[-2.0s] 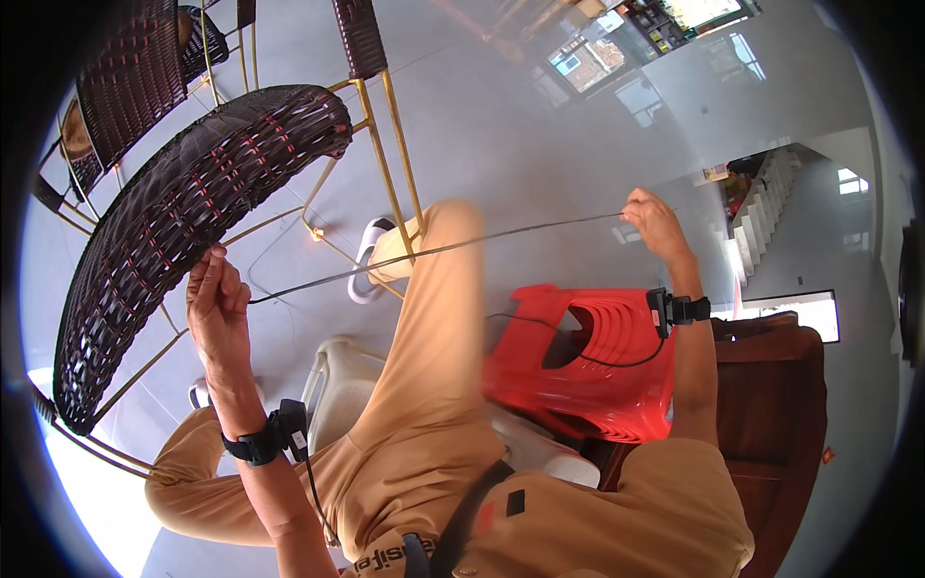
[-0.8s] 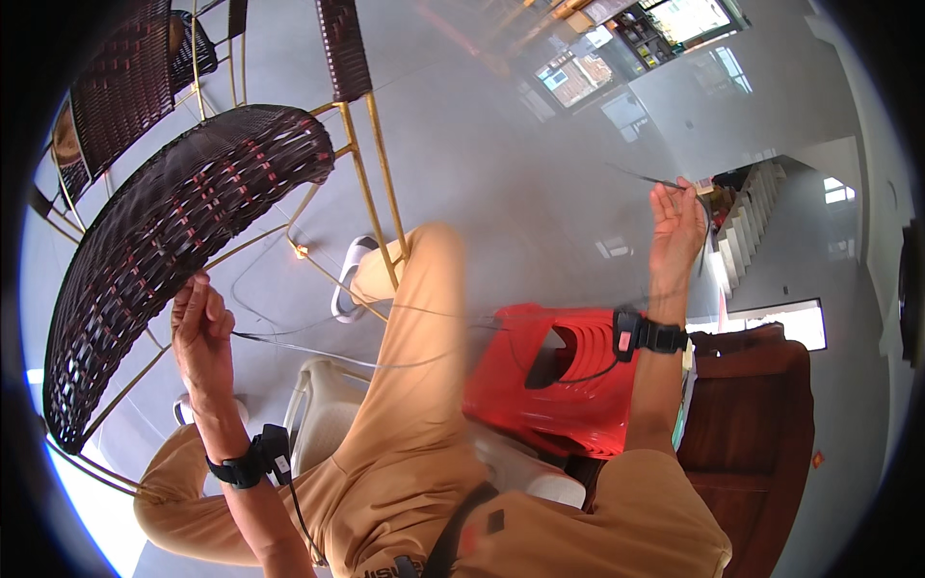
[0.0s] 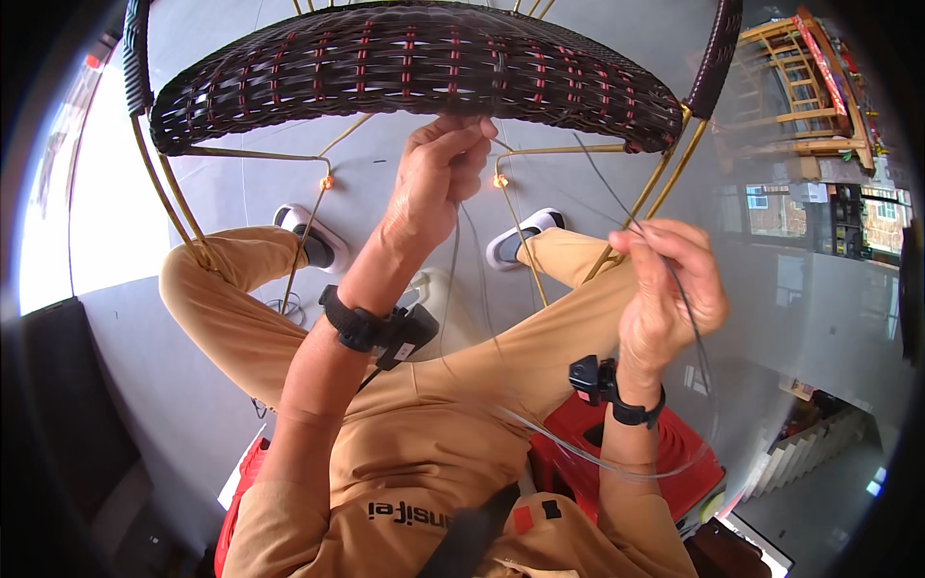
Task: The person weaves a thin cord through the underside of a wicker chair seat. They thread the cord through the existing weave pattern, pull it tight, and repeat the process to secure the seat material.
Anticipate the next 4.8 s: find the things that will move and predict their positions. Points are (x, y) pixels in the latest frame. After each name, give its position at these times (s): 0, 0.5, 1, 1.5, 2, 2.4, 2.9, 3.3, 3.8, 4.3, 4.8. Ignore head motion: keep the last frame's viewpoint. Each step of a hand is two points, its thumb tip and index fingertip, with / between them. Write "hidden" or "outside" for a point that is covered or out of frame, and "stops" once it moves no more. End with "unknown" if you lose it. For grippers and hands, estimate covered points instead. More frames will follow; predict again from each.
thin dark weaving cord: (593, 460) (584, 439) (629, 377) (613, 420) (605, 484) (593, 489) (552, 482) (545, 470) (580, 465) (555, 443) (577, 444)
left hand: (479, 128)/(492, 129) (504, 160)/(514, 136) (501, 141)/(508, 144) (482, 124)/(494, 126) (475, 122)/(482, 111) (480, 117)/(468, 124) (481, 117)/(469, 124) (476, 118)/(475, 120) (474, 111)/(480, 119) (489, 101)/(478, 126) (486, 89)/(482, 121)
right hand: (638, 238)/(649, 229) (567, 210)/(576, 200) (564, 187)/(563, 170) (544, 166)/(552, 151) (545, 158)/(548, 142) (549, 153)/(552, 138) (529, 138)/(531, 123) (509, 128)/(516, 111) (512, 115)/(523, 106) (512, 126)/(517, 115) (511, 125)/(522, 118)

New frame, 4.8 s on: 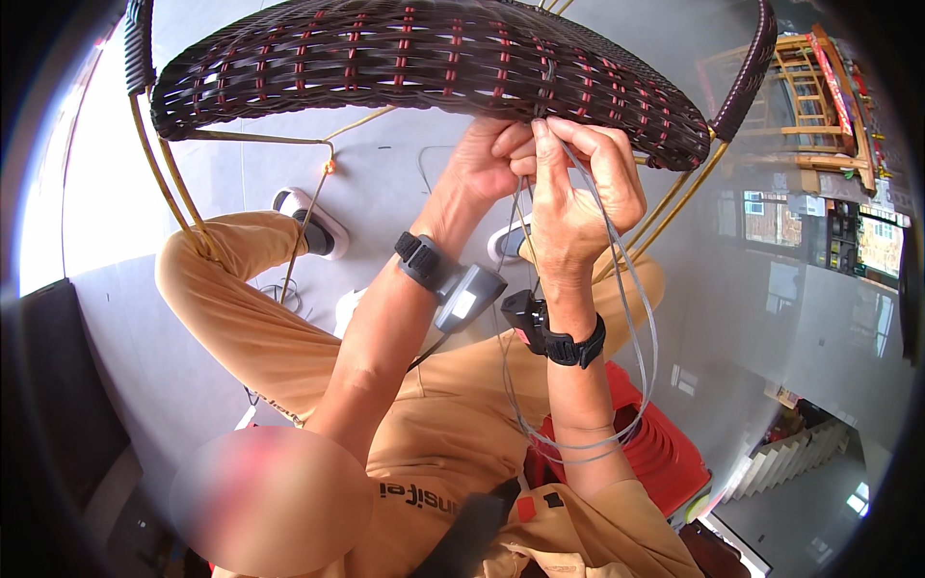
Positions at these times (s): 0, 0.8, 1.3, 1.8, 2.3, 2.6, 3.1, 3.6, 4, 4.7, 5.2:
thin dark weaving cord: (585, 448) (546, 293) (537, 230) (446, 218) (484, 185) (470, 145) (469, 143) (473, 136) (498, 149) (482, 137) (469, 167)
left hand: (511, 88)/(504, 120) (505, 129)/(519, 136) (505, 141)/(510, 149) (476, 150)/(484, 139) (485, 152)/(485, 147) (445, 171)/(445, 169) (340, 201)/(342, 202) (366, 267)/(364, 269) (489, 141)/(504, 126) (475, 160)/(487, 150) (446, 144)/(439, 175)
right hand: (540, 131)/(554, 125) (557, 160)/(569, 139) (531, 130)/(518, 127) (491, 195)/(482, 182) (467, 235)/(461, 230) (549, 198)/(554, 180) (430, 213)/(429, 185) (474, 149)/(445, 189) (489, 167)/(472, 209) (449, 207)/(454, 204) (501, 127)/(470, 132)

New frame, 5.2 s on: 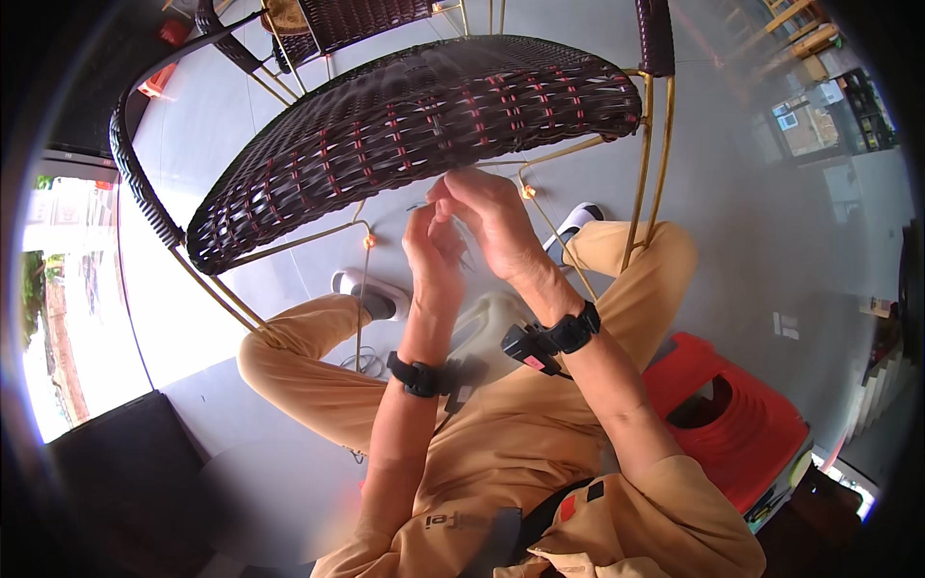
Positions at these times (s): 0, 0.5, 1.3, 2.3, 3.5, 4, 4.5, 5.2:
thin dark weaving cord: (448, 217) (456, 203) (459, 174) (467, 216) (623, 243) (642, 241) (655, 258) (667, 263)
left hand: (428, 203)/(432, 231) (453, 175)/(451, 164) (439, 187)/(458, 187) (455, 167)/(469, 170) (448, 174)/(462, 172) (445, 185)/(456, 184) (451, 190)/(465, 200) (449, 190)/(463, 198)
right hand: (450, 176)/(431, 191) (451, 178)/(446, 179) (472, 186)/(458, 194) (457, 240)/(458, 223) (789, 291)/(785, 291) (811, 253)/(807, 246) (832, 269)/(828, 263) (873, 286)/(870, 272)

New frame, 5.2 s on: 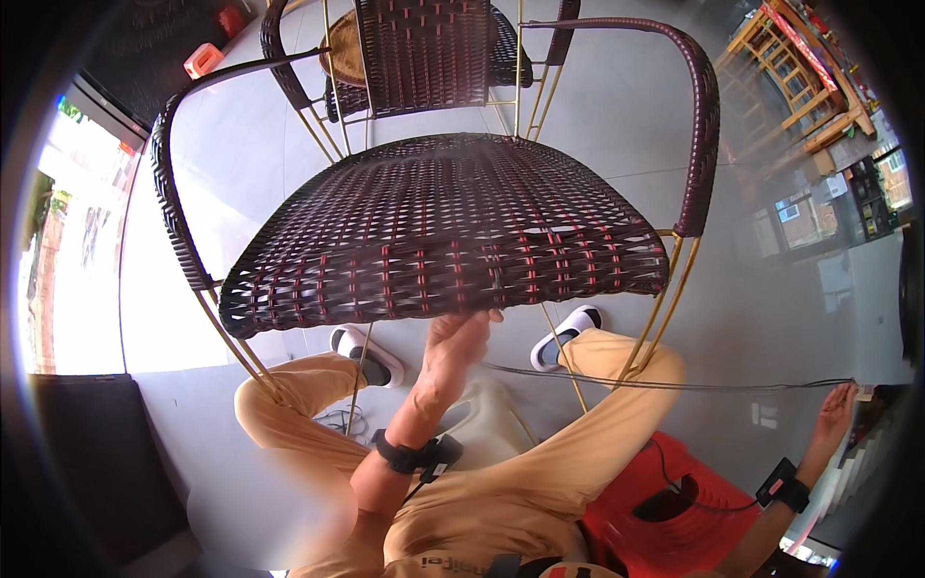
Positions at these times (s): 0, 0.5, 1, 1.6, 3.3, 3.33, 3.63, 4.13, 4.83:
thin dark weaving cord: (658, 384) (482, 372) (511, 438) (501, 423) (489, 348) (483, 348) (513, 387) (508, 379) (513, 390)
left hand: (483, 307)/(494, 316) (466, 358)/(474, 343) (464, 262)/(462, 242) (505, 339)/(509, 339) (530, 425)/(526, 374) (537, 422)/(532, 371) (490, 391)/(501, 398) (499, 388)/(514, 401) (510, 394)/(513, 385)
right hand: (848, 393)/(848, 380) (808, 382)/(801, 388) (543, 427)/(541, 430) (515, 439)/(514, 443) (527, 419)/(523, 410) (530, 413)/(525, 403) (533, 403)/(540, 365) (522, 393)/(517, 380) (523, 394)/(509, 390)

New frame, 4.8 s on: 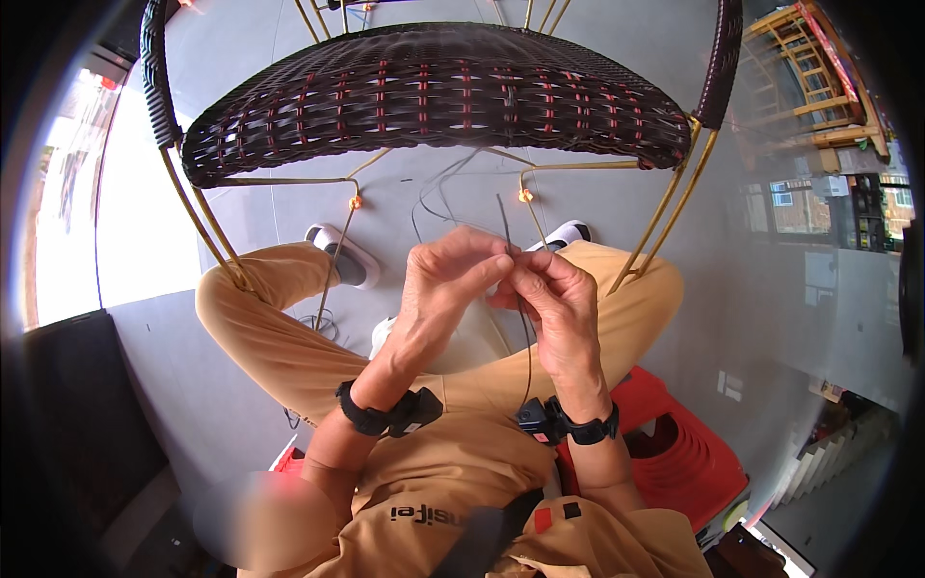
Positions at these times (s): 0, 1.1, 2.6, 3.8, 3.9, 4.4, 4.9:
thin dark weaving cord: (510, 257) (463, 204) (465, 207) (461, 229) (470, 224) (436, 192) (436, 174)
teal-handled scissors: hidden (714, 551) (798, 542) (431, 306) (432, 308) (585, 378) (692, 570)
left hand: (506, 259)/(510, 251) (445, 151)/(461, 155) (419, 276)/(423, 280) (409, 288)/(414, 290) (410, 295)/(409, 299) (359, 212)/(359, 192) (419, 234)/(425, 251)
right hand: (522, 263)/(504, 259) (586, 326)/(593, 310) (795, 533)/(793, 530) (427, 317)/(453, 300) (428, 317)/(454, 304) (587, 404)/(609, 401) (697, 564)/(679, 572)

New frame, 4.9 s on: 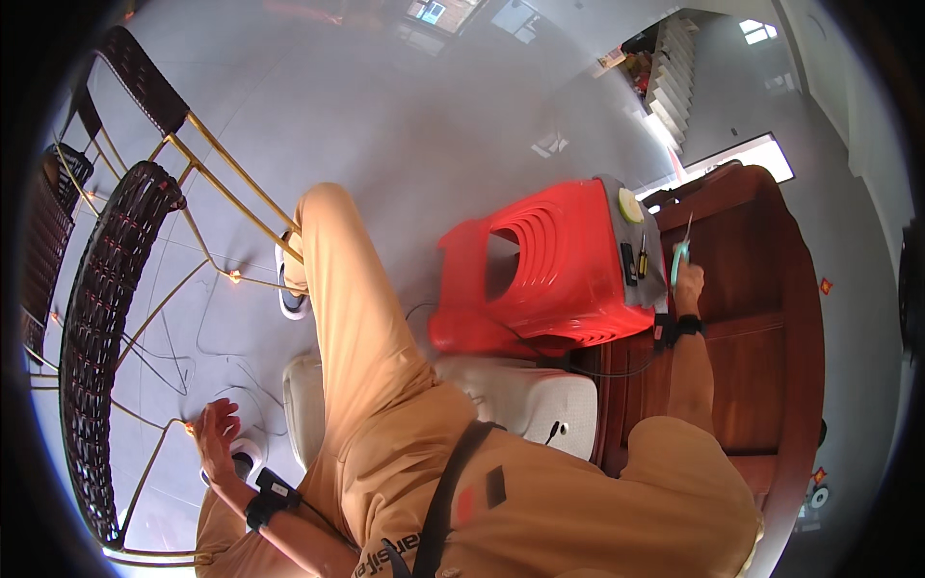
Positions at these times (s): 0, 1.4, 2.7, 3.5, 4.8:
thin dark weaving cord: (166, 361) (193, 335) (265, 454) (242, 429) (152, 265)
left hand: (207, 400)/(224, 401) (143, 359)/(156, 361) (245, 501)/(249, 493) (230, 484)/(233, 483) (118, 343)/(109, 330)
right hand: (676, 248)/(677, 266) (141, 346)/(134, 349) (241, 443)/(243, 440) (235, 465)/(217, 469) (134, 320)/(134, 320)

